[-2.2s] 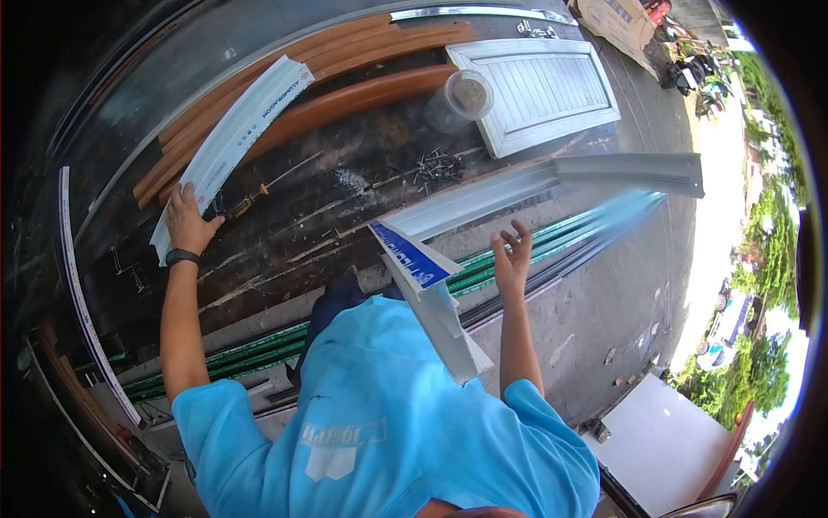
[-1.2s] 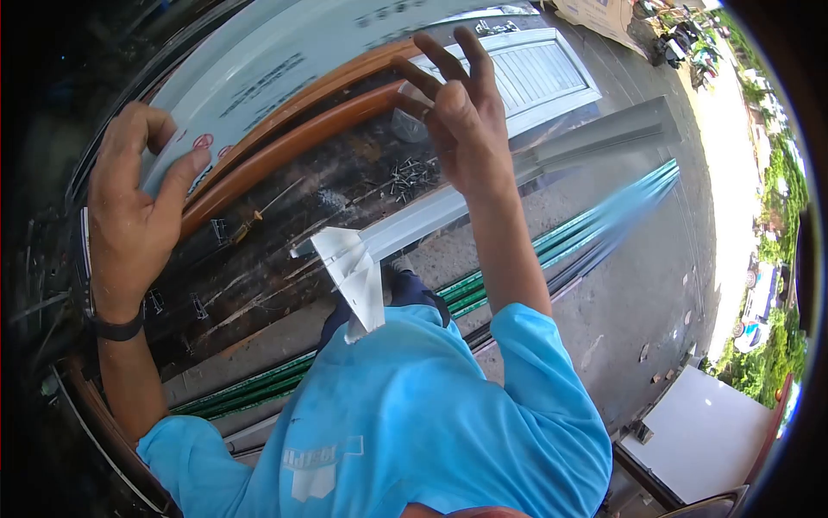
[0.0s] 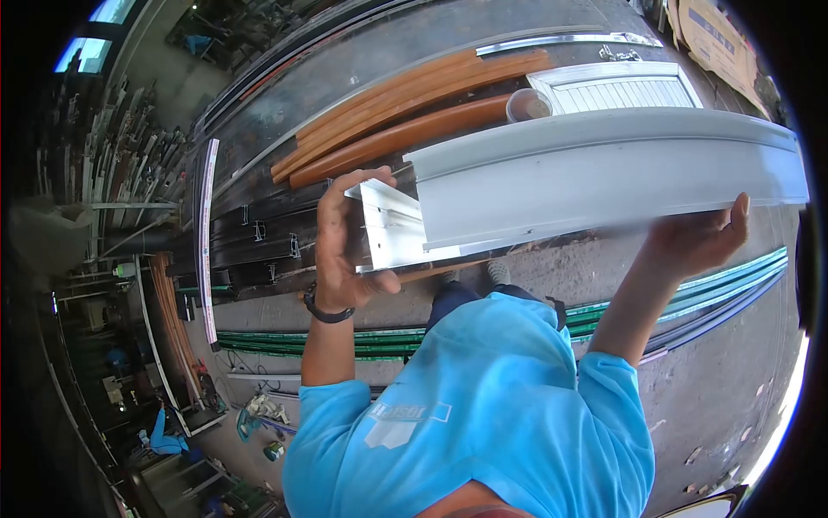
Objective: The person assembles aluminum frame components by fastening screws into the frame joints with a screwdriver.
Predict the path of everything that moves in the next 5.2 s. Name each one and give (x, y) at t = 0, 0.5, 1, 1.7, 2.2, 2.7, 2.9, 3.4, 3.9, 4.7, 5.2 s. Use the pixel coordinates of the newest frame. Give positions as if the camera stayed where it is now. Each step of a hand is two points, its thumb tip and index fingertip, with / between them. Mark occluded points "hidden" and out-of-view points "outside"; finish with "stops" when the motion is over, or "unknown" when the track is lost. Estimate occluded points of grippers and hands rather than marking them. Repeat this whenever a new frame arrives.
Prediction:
white aluminum profile with printed film: (602, 171) (693, 137) (706, 82) (627, 156) (576, 166) (574, 169) (575, 172) (572, 172) (570, 170) (629, 136) (634, 162)
three-sided white aluminum frame: (401, 233) (548, 225) (548, 225) (548, 225) (456, 206) (462, 207) (455, 203) (454, 202) (454, 206) (565, 219) (558, 223)
left hand: (403, 300)/(359, 171) (299, 169)/(147, 122) unknown

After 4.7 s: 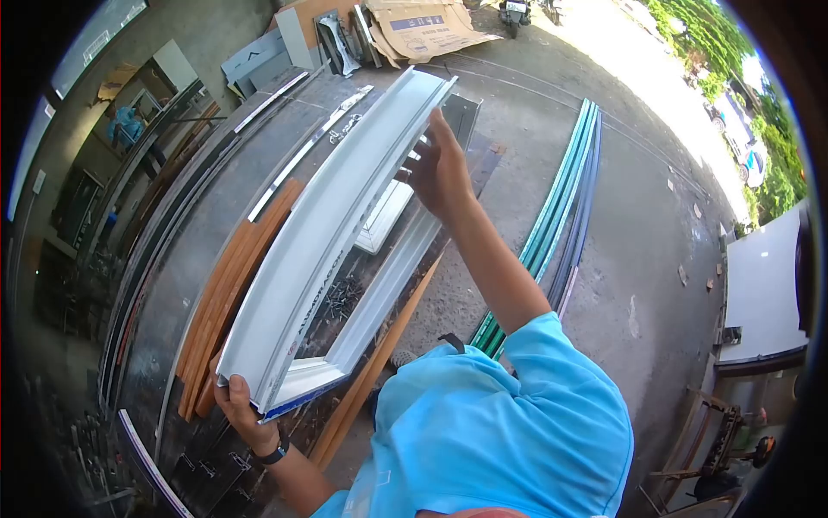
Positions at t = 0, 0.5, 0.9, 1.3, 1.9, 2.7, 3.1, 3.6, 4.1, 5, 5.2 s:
white aluminum profile with printed film: (330, 214) (346, 225) (349, 218) (337, 234) (328, 248) (340, 238) (263, 323) (255, 344) (240, 371) (219, 370) (227, 354)
three-sided white aluminum frame: (388, 285) (386, 291) (389, 280) (384, 290) (376, 292) (379, 288) (284, 399) (319, 361) (326, 355) (255, 399) (257, 394)
left hand: (234, 386)/(231, 360) (224, 390)/(233, 366) (246, 391)/(229, 367) (235, 383)/(233, 359) (229, 393)/(224, 364) (209, 376)/(235, 353) (214, 368)/(240, 353) (251, 418)/(225, 365) (298, 411)/(226, 370) (224, 427)/(225, 362) (204, 367)/(237, 348)
right hand: (426, 119)/(405, 123) (432, 130)/(422, 125) (446, 122)/(434, 125) (488, 99)/(458, 100) (478, 93)/(459, 96) (474, 85)/(476, 70) (353, 289)/(258, 275) (345, 287)/(252, 280) (336, 327)/(226, 300) (371, 458)/(329, 413) (306, 429)/(303, 396)

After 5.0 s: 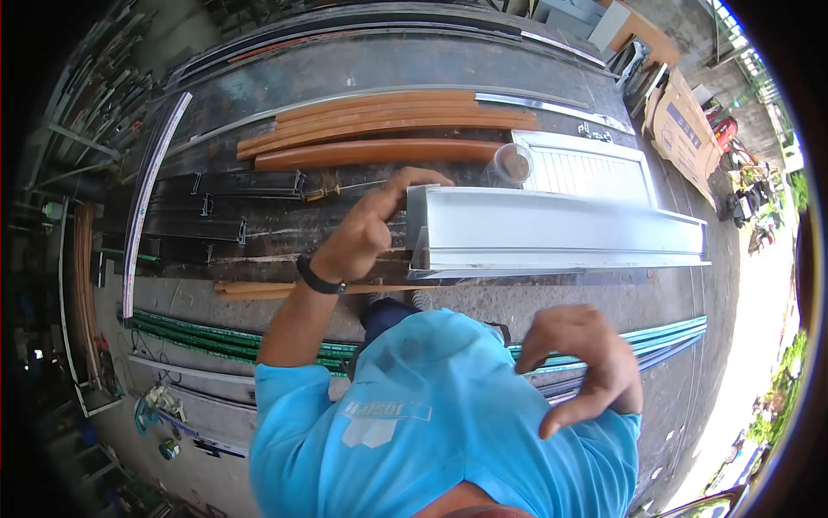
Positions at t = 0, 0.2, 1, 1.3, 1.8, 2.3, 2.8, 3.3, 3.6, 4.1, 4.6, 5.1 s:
white aluminum profile with printed film: (563, 231) (582, 232) (472, 162) (555, 240) stops
three-sided white aluminum frame: (417, 240) (416, 232) (397, 221) (469, 225) (472, 248) stops
yellow and black screwdriver: (333, 192) (333, 192) (333, 192) (335, 188) (338, 184) (344, 221) (328, 213) (296, 251) (279, 241) (262, 231) (270, 221) (287, 225)
small metal screw: hidden hidden hidden hidden hidden (469, 217) (494, 229) (387, 289) (376, 285) (376, 225) (404, 220) (406, 219)
left hand: (400, 240)/(443, 184) (435, 165)/(454, 185) (435, 202)/(470, 199) (389, 149)/(403, 135) (329, 199)/(336, 176) (336, 229)/(340, 215) (315, 225)/(323, 206) (271, 251)/(289, 236) (255, 242)/(271, 229) (240, 247)/(253, 219) (249, 239)/(263, 210) (242, 238)/(271, 211)
right hand: (529, 418)/(524, 346) (456, 325)/(448, 283) (452, 285)/(472, 263) (490, 311)/(492, 297) (471, 215)/(476, 209) (468, 222)/(472, 221) (496, 233)/(501, 235) (399, 288)/(391, 283) (390, 285)/(382, 278) (384, 237)/(383, 216) (414, 232)/(407, 207) (396, 227)/(399, 205)

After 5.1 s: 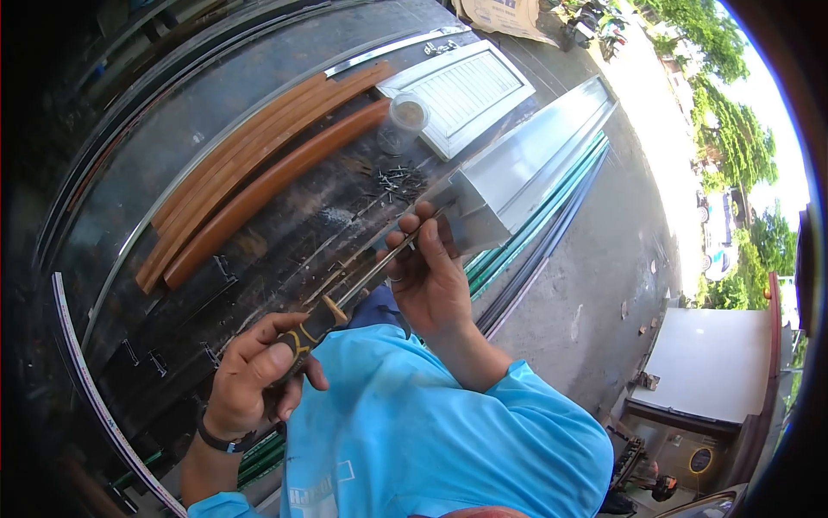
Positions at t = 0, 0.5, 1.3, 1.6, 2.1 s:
three-sided white aluminum frame: (446, 214) (446, 214) (435, 223) (430, 227) (439, 226)
small metal screw: (440, 212) (456, 198) stops
left hand: (302, 365)/(297, 310) (316, 357)/(309, 308) (313, 344)/(325, 311) (316, 339)/(324, 300) (309, 336)/(297, 283)
right hand: (440, 226)/(418, 205) (539, 245)/(512, 209) unknown

